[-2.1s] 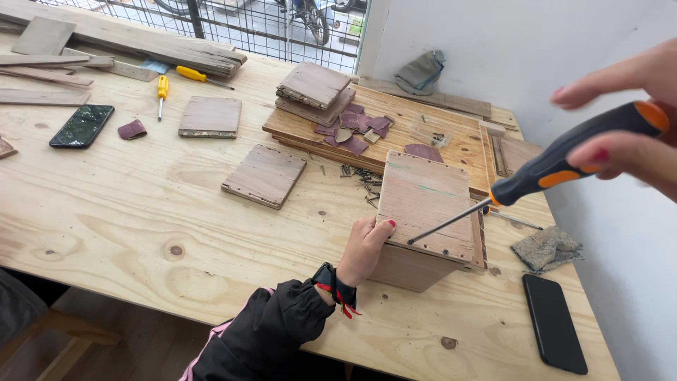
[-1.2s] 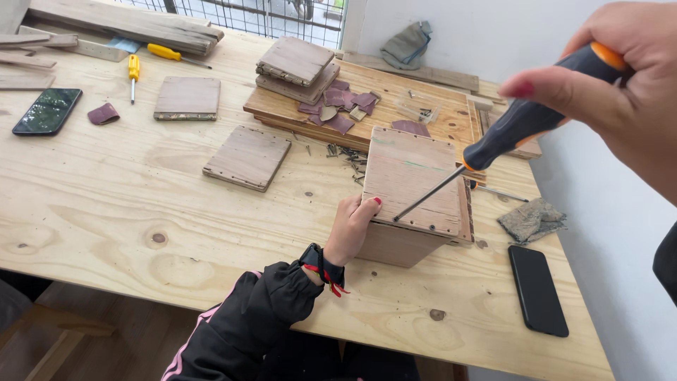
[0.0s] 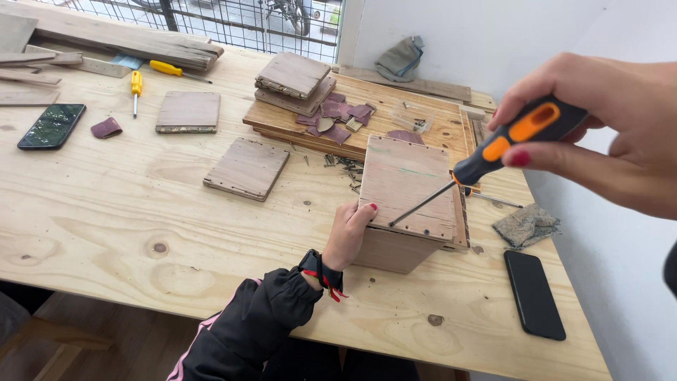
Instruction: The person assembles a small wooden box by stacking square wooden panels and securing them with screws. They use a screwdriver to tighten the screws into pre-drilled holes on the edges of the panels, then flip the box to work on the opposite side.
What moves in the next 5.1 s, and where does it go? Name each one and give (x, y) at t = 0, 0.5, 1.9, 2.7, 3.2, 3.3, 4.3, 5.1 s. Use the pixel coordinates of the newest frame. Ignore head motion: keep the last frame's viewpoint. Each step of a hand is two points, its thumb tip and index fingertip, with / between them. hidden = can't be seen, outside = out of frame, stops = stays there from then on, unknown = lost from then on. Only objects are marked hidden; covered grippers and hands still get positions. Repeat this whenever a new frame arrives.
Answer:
black and orange screwdriver: (489, 157) (504, 159) (486, 259) stops
left hand: (372, 208)/(355, 219) (372, 207)/(355, 218) (369, 207)/(353, 218) (346, 176)/(353, 192) (337, 165)/(341, 164) (337, 160)/(341, 163) (424, 216)/(424, 214) (408, 214)/(414, 223)
right hand: (510, 152)/(503, 119) (551, 162)/(537, 115) (484, 275)/(497, 279) (446, 206)/(435, 200) (445, 203)/(432, 195) (446, 203)/(431, 193) (448, 202)/(438, 192) (450, 197)/(436, 188)

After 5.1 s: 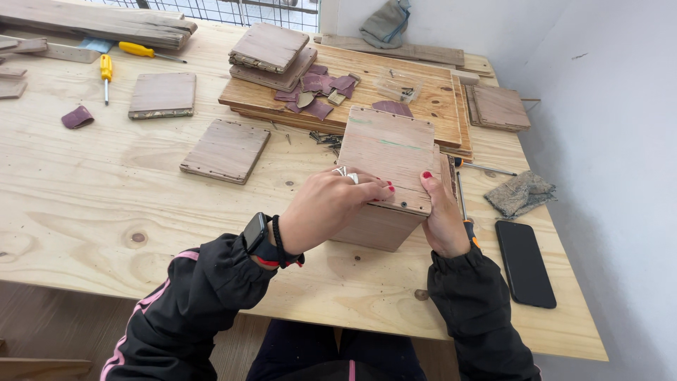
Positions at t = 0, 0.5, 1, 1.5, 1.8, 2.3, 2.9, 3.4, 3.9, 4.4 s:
black and orange screwdriver: (469, 228) (469, 228) (469, 228) (469, 228) (469, 228) (531, 204) (565, 113) (533, 117) (528, 113) (517, 113)
left hand: (373, 192)/(380, 201) (363, 203)/(386, 200) (367, 212)/(393, 195) (335, 172)/(348, 172) (348, 184)/(345, 198) (353, 187)/(330, 207) (354, 194)/(337, 211) stops
right hand: (425, 170)/(413, 162) (426, 171)/(415, 160) (427, 169)/(420, 152) (427, 171)/(422, 158) (456, 197)/(452, 202) (544, 222)/(554, 214) (660, 48)/(627, 58) (609, 54)/(621, 28) (604, 51)/(615, 24) (579, 53)/(604, 18)

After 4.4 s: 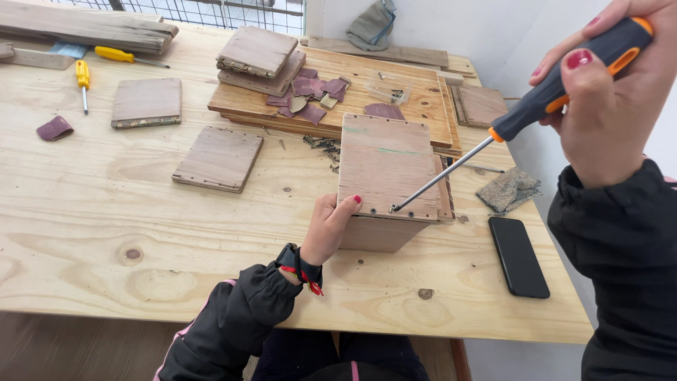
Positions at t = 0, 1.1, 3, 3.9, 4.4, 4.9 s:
black and orange screwdriver: (520, 116) (517, 106) (489, 128) hidden hidden (500, 122)
left hand: (357, 198)/(336, 214) (357, 198)/(338, 213) (355, 198)/(338, 215) (354, 199)/(349, 215) (358, 201)/(359, 217) (359, 195)/(346, 213)
right hand: (579, 60)/(601, 29) (580, 43)/(601, 11) (565, 44)/(515, 24) unknown

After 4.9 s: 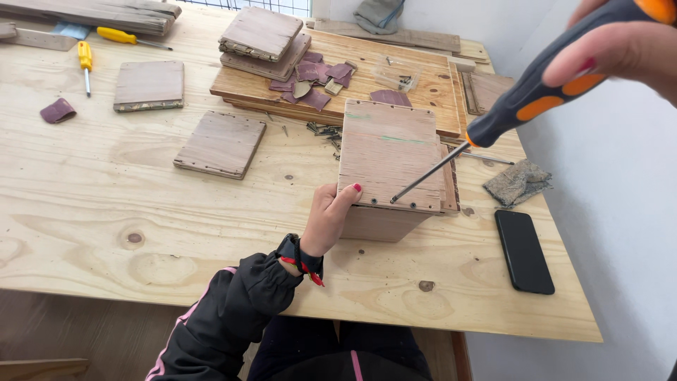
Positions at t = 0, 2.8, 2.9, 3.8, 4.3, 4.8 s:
black and orange screwdriver: (506, 112) (501, 99) (511, 96) (583, 74) (468, 221) (461, 241)
left hand: (357, 186)/(343, 204) (357, 176)/(340, 195) (358, 176)/(339, 195) (357, 177)/(344, 197) (356, 179)/(339, 133) (357, 175)/(351, 134)
right hand: (573, 67)/(560, 57) (543, 37)/(548, 48) unknown

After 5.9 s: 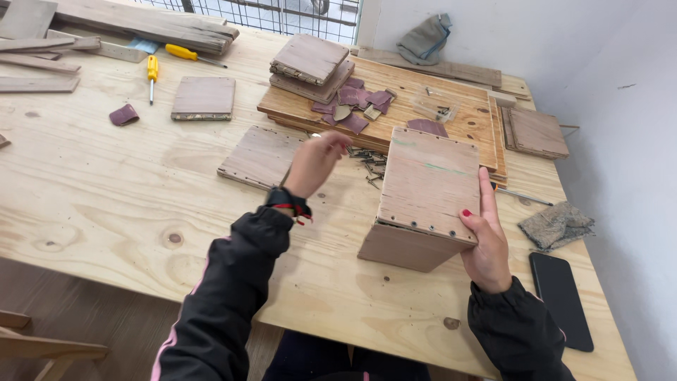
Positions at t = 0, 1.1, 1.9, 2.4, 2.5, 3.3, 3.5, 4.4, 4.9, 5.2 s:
small dark screw: hidden hidden hidden hidden hidden (338, 156) (338, 204) (353, 208) stops
left hand: (344, 144)/(352, 144) (350, 142)/(354, 140) (355, 158)/(357, 155) (371, 150)/(372, 152) (371, 150)/(373, 152) (325, 159)/(347, 153) (332, 206)/(337, 214) (386, 230)/(358, 225) (386, 231)/(355, 225) (386, 225)/(356, 224)
right hand: (464, 211)/(484, 169) (460, 209)/(481, 165) (464, 212)/(481, 170) (465, 209)/(484, 165) (465, 208)/(484, 165) (461, 206)/(477, 166) (460, 205)/(475, 165) (456, 204)/(471, 163) (456, 206)/(470, 164) (464, 195)/(472, 162)

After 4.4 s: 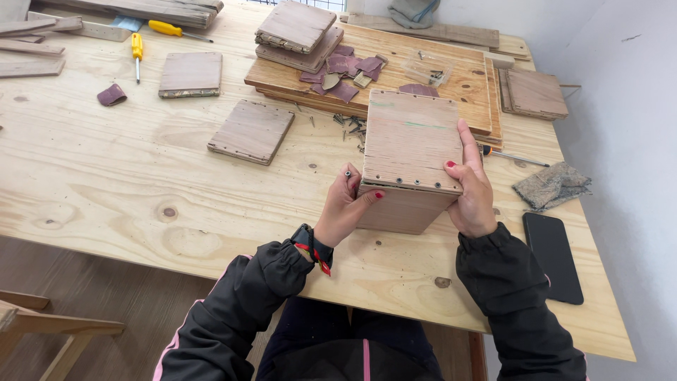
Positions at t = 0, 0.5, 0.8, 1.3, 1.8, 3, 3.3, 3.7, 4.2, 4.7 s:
small dark screw: (348, 174) (343, 178) (344, 176) (404, 155) hidden hidden hidden hidden (457, 194) (457, 194)
left hand: (381, 193)/(353, 189) (380, 194)/(351, 190) (380, 188)/(351, 188) (401, 159)/(406, 168) (471, 188)/(477, 185) (450, 190)/(451, 195) (453, 190)/(459, 192) (445, 199)/(457, 190) (392, 168)/(393, 130) (382, 164)/(377, 181)
right hand: (450, 163)/(465, 122) (450, 165)/(464, 122) (459, 155)/(467, 121) (456, 150)/(468, 124) (455, 153)/(465, 128) (457, 150)/(465, 122) (458, 154)/(467, 129) (458, 151)/(468, 122) (459, 152)/(469, 128) (479, 149)/(470, 132)

